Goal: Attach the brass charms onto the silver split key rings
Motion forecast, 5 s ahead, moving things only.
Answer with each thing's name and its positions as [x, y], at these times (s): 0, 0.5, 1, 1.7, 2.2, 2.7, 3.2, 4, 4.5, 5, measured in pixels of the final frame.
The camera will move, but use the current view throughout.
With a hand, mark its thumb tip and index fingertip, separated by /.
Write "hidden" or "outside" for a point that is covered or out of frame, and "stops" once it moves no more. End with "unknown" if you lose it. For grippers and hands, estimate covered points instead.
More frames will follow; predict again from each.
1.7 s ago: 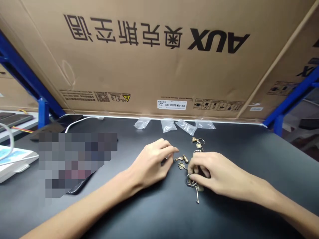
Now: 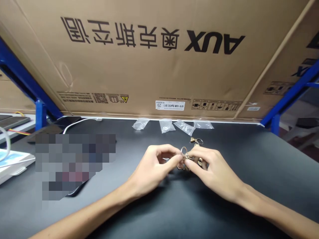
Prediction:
silver split key ring: [184, 151] [185, 155] [183, 157] [181, 160] [166, 162] [166, 166] stops
silver split key ring: [195, 153] [195, 153] [195, 153] [195, 153] [195, 153] [195, 153] [192, 157] [184, 149] [182, 152] [182, 152]
bunch of brass charms: [186, 163] [186, 163] [192, 171] [181, 173] [178, 186] stops
bunch of brass charms: [200, 163] [200, 163] [200, 163] [200, 163] [200, 163] [200, 163] [200, 163] [183, 158] [183, 160] [184, 161]
left hand: [184, 156]/[186, 161] [179, 160]/[182, 163] [173, 162]/[178, 160] [178, 158]/[187, 159] [163, 157]/[169, 163] [164, 159]/[166, 162] [167, 156]/[171, 159] [185, 154]/[186, 157] [183, 153]/[184, 161] [186, 153]/[186, 160]
right hand: [186, 161]/[182, 167] [186, 163]/[185, 171] [187, 162]/[190, 179] [181, 169]/[186, 184] [183, 188]/[176, 186] [198, 146]/[208, 157] [196, 152]/[201, 161] [188, 156]/[183, 151] [191, 157]/[182, 154] [188, 159]/[180, 162]

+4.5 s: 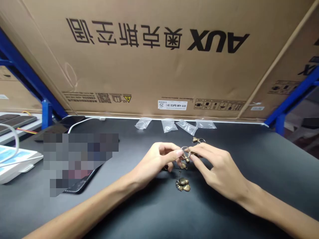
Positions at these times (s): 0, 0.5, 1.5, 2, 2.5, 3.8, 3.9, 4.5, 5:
silver split key ring: [185, 151] [185, 151] [186, 159] [187, 161] [183, 158] [164, 148] stops
silver split key ring: [202, 141] [202, 141] [202, 141] [202, 141] [202, 141] [202, 141] [202, 141] [201, 139] [187, 151]
bunch of brass charms: [187, 159] [187, 160] [190, 170] [195, 176] [189, 170] [196, 161] stops
bunch of brass charms: [196, 140] [196, 140] [196, 140] [196, 140] [196, 140] [198, 143] [198, 142] [197, 145] [186, 158]
left hand: [186, 152]/[186, 161] [189, 152]/[188, 159] [182, 160]/[184, 165] [179, 168]/[178, 169] [183, 155]/[186, 156] [163, 144]/[166, 145] [163, 144]/[166, 144] [174, 144]/[179, 140] [181, 148]/[185, 152]
right hand: [193, 157]/[185, 153] [191, 158]/[182, 161] [188, 162]/[186, 174] [191, 169]/[192, 184] [186, 169]/[187, 180] [202, 144]/[199, 142] [204, 138]/[202, 135] [202, 139]/[201, 135] [185, 165]/[179, 155]

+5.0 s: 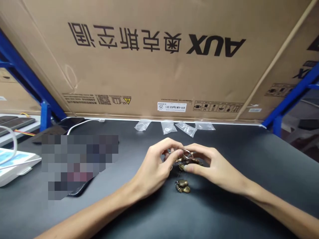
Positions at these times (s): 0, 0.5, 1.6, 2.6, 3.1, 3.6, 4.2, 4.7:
silver split key ring: [187, 153] [186, 154] [186, 155] [186, 150] [168, 154] [154, 157] [157, 157] [157, 157]
bunch of brass charms: [186, 159] [189, 159] [188, 160] [189, 162] [195, 167] [199, 147] stops
left hand: [181, 150]/[185, 153] [185, 153]/[183, 157] [186, 157]/[186, 162] [184, 152]/[188, 157] [166, 154]/[184, 152] [155, 152]/[156, 157] [155, 134]/[150, 144] [143, 137]/[139, 131]
right hand: [185, 167]/[179, 156] [189, 156]/[187, 162] [192, 157]/[190, 157] [190, 158]/[189, 168] [190, 160]/[193, 174] [200, 147]/[196, 148] [206, 132]/[202, 135] [210, 133]/[211, 127]

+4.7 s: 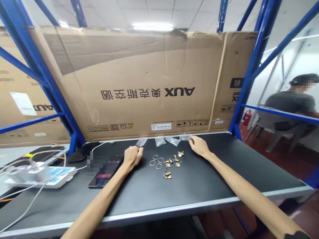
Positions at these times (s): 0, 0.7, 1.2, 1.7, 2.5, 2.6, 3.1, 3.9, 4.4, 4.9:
silver split key ring: [153, 163] [153, 163] [153, 163] [153, 163] [153, 163] [153, 163] [153, 163] [154, 163] [164, 145] [167, 152]
left hand: [143, 150]/[140, 146] [136, 152]/[143, 147] [131, 146]/[138, 136] [144, 149]/[143, 145] [150, 156]/[149, 152] [150, 156]/[149, 152] unknown
right hand: [188, 142]/[188, 138] [188, 142]/[188, 137] [191, 140]/[192, 136] [189, 145]/[189, 141] [189, 146]/[186, 148] [190, 147]/[185, 148] [190, 147]/[185, 148] [184, 147]/[180, 150] [166, 147]/[165, 149] [169, 150]/[168, 155]

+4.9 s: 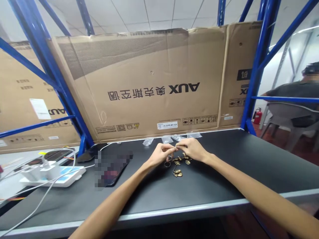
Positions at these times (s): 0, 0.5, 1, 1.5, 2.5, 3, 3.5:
bunch of brass charms: hidden hidden [190, 151] [190, 150] [184, 146] [179, 149] [179, 149]
right hand: [178, 146]/[177, 151] [179, 147]/[176, 150] [183, 144]/[183, 144] [189, 150]/[191, 152] [184, 147]/[184, 149] [179, 150]/[179, 152] [182, 150]/[182, 150]

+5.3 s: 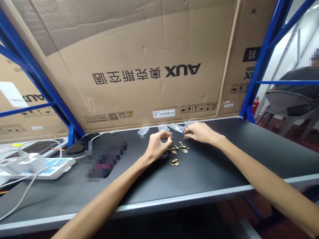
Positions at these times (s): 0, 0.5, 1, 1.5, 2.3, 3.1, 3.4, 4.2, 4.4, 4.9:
silver split key ring: hidden hidden hidden hidden hidden hidden hidden [159, 146] [160, 146] [173, 138]
bunch of brass charms: [171, 139] [172, 140] [173, 141] [172, 140] [173, 140] [168, 144] [169, 142] [192, 139] hidden hidden
left hand: [172, 138]/[173, 138] [172, 139]/[173, 139] [174, 140]/[176, 139] [171, 136]/[174, 132] [171, 137]/[174, 136] [170, 135]/[170, 141] [170, 135]/[170, 138] [160, 137]/[160, 133] [162, 138]/[161, 136] [174, 139]/[175, 141]
right hand: [185, 135]/[184, 137] [183, 135]/[183, 137] [176, 135]/[174, 138] [176, 136]/[175, 138] [176, 136]/[175, 138] [174, 140]/[172, 141] [176, 136]/[175, 137] [191, 134]/[194, 139] [181, 134]/[182, 138] [176, 136]/[173, 139]

